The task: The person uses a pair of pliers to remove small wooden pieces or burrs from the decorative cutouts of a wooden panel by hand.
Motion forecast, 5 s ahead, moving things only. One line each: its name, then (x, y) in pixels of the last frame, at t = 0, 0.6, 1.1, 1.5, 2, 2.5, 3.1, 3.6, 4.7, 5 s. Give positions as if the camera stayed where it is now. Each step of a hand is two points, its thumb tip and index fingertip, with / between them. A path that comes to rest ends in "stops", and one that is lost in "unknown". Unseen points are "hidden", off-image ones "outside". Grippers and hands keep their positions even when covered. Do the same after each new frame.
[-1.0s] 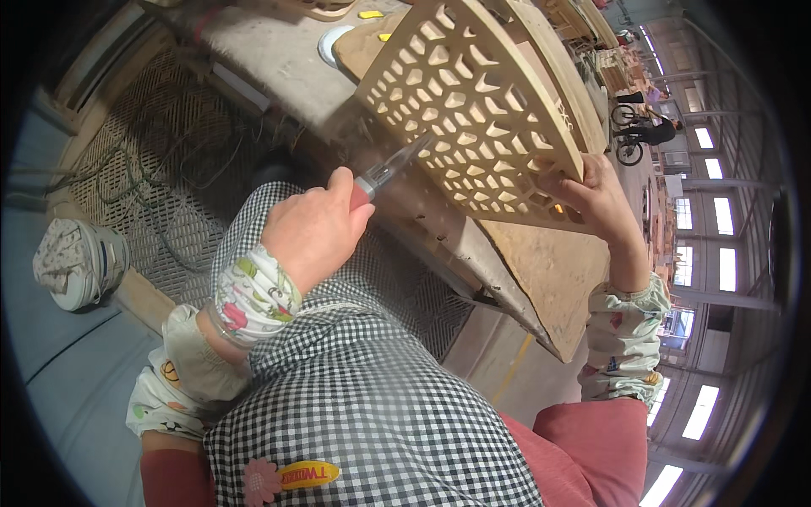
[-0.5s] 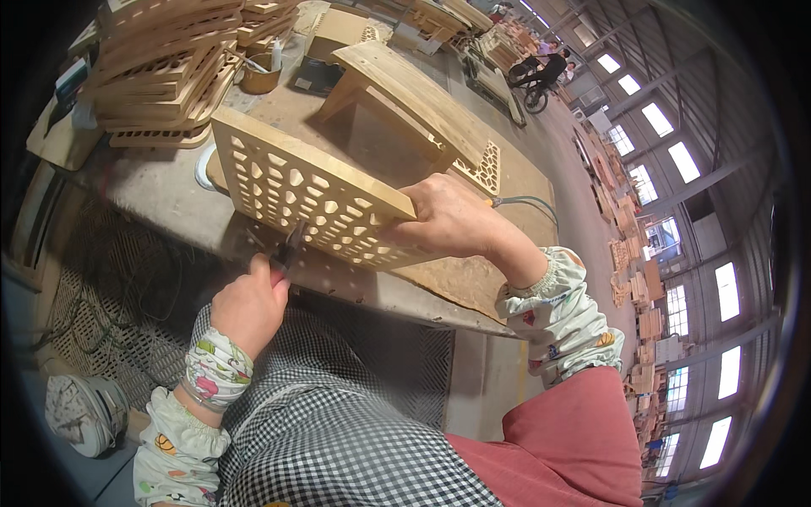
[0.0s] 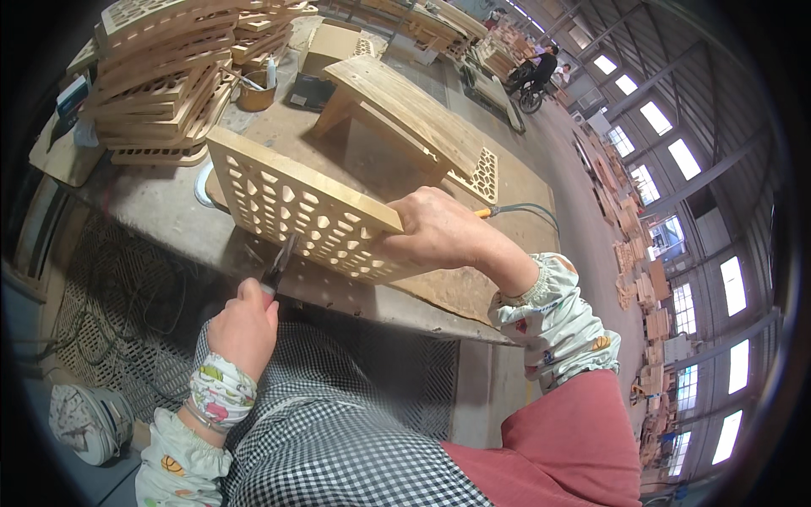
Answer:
wooden panel with lattice cutouts: (310, 218) (309, 216) (315, 213) (311, 213) (309, 208) (293, 218) (307, 211) stops
red-handled metal hand tool: (276, 269) (276, 265) (273, 288) (271, 287) (282, 265) (268, 267) (258, 309) (261, 271) (273, 275) (269, 275)
left hand: (272, 305)/(250, 296) (270, 299)/(249, 290) (270, 323)/(248, 317) (269, 318)/(247, 314) (276, 300)/(257, 289) (264, 296)/(246, 290) (258, 334)/(240, 330) (260, 289)/(261, 295) (275, 299)/(260, 298) (271, 305)/(253, 303)
right hand: (383, 245)/(391, 234) (385, 244)/(392, 234) (387, 235)/(388, 231) (391, 238)/(384, 225) (378, 239)/(389, 224) (363, 238)/(365, 228) (385, 230)/(383, 218) (398, 243)/(393, 233) (373, 233)/(372, 221) (373, 231)/(370, 218)

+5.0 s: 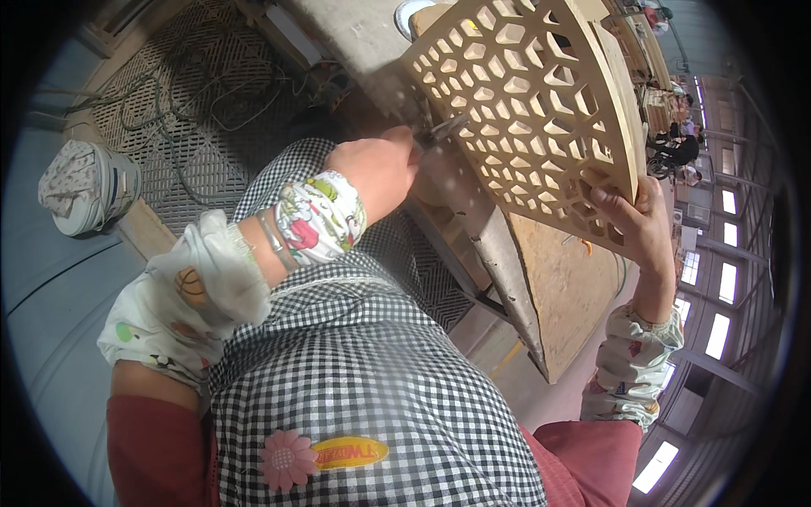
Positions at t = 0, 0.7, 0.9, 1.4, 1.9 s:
red-handled metal hand tool: (433, 137) (472, 190) (476, 184) (487, 178) (470, 167)
left hand: (412, 166)/(392, 152) (449, 221)/(416, 202) (454, 212)/(424, 196) (464, 203)/(440, 183) (444, 200)/(420, 174)

